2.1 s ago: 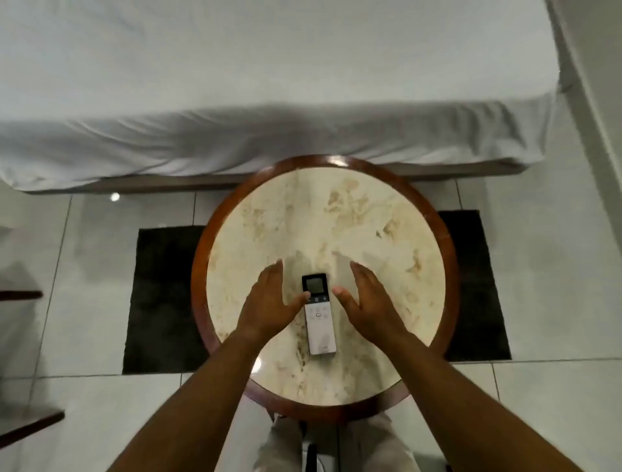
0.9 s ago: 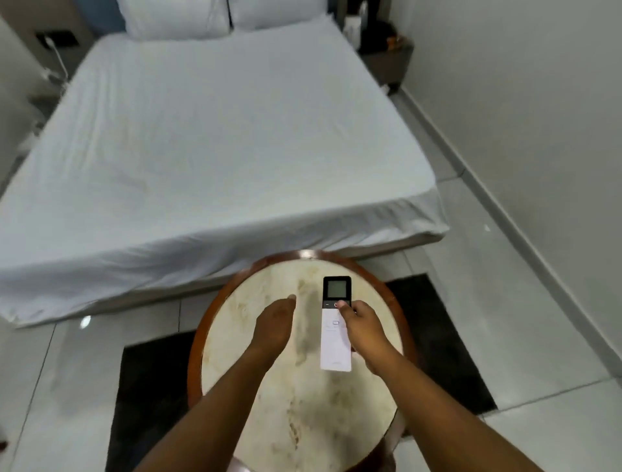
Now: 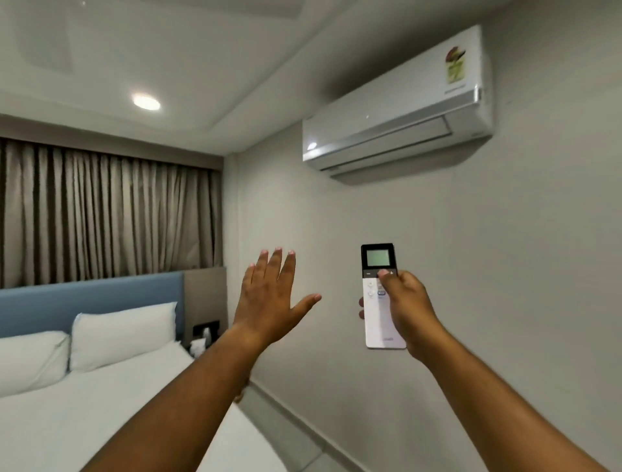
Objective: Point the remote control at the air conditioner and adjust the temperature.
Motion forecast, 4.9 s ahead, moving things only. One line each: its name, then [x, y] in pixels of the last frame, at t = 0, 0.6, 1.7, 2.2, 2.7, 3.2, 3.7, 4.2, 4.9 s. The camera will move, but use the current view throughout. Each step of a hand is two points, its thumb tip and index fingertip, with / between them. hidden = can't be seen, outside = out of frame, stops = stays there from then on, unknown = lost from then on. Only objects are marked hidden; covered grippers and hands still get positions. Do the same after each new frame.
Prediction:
white and black remote control: [382, 296] [454, 235] [458, 228] [467, 224] [470, 220] [468, 223] [468, 221] [457, 218] [443, 217]
left hand: [318, 291]/[290, 245] [386, 238]/[348, 186] [386, 234]/[346, 182] [394, 229]/[351, 176] [395, 231]/[352, 180] [392, 237]/[351, 186] [388, 229]/[346, 180] [381, 229]/[339, 178] [366, 227]/[325, 178]
right hand: [385, 270]/[379, 279] [455, 206]/[445, 222] [455, 210]/[444, 214] [465, 206]/[454, 212] [468, 202]/[458, 208] [466, 205]/[456, 211] [464, 200]/[454, 206] [451, 204]/[442, 205] [439, 204]/[431, 206]

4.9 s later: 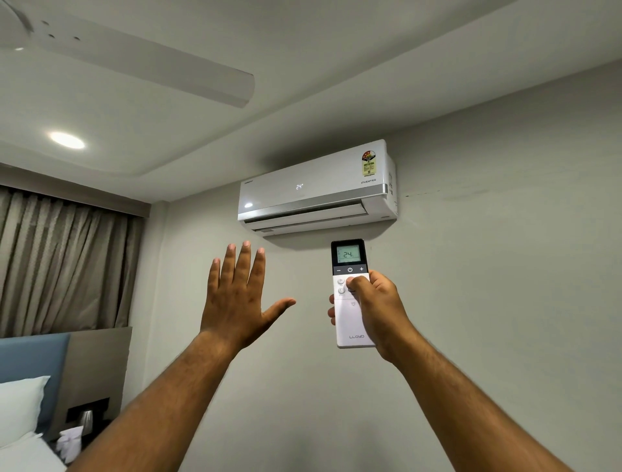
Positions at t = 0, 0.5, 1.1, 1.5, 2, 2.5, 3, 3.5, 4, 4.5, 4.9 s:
white and black remote control: [353, 293] [350, 291] [357, 285] [359, 281] [357, 281] [354, 284] [352, 284] [345, 282] [342, 279] [343, 281] [336, 289]
left hand: [290, 297]/[257, 249] [287, 300]/[254, 251] [294, 298]/[260, 250] [295, 291]/[260, 243] [291, 287]/[256, 240] [289, 289]/[255, 241] [282, 293]/[248, 247] [276, 289]/[240, 243] stops
right hand: [351, 280]/[345, 282] [349, 279]/[343, 279] [356, 272]/[350, 272] [357, 268]/[351, 269] [354, 269]/[348, 270] [353, 272]/[346, 271] [350, 273]/[344, 272] [343, 268]/[337, 269] [341, 266]/[336, 266] [341, 269]/[336, 268] [336, 275]/[330, 276]

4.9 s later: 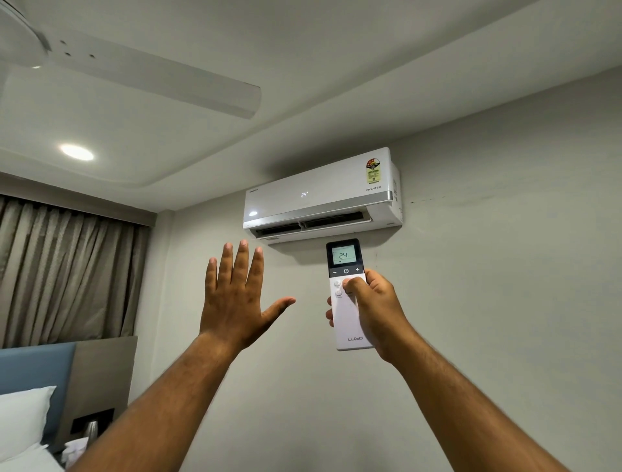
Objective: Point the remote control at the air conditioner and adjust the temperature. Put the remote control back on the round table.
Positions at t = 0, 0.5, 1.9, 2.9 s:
white and black remote control: [350, 294] [287, 331] hidden hidden
left hand: [291, 295]/[256, 248] [258, 303]/[258, 301] unknown
right hand: [350, 280]/[344, 281] [292, 309]/[281, 318] unknown

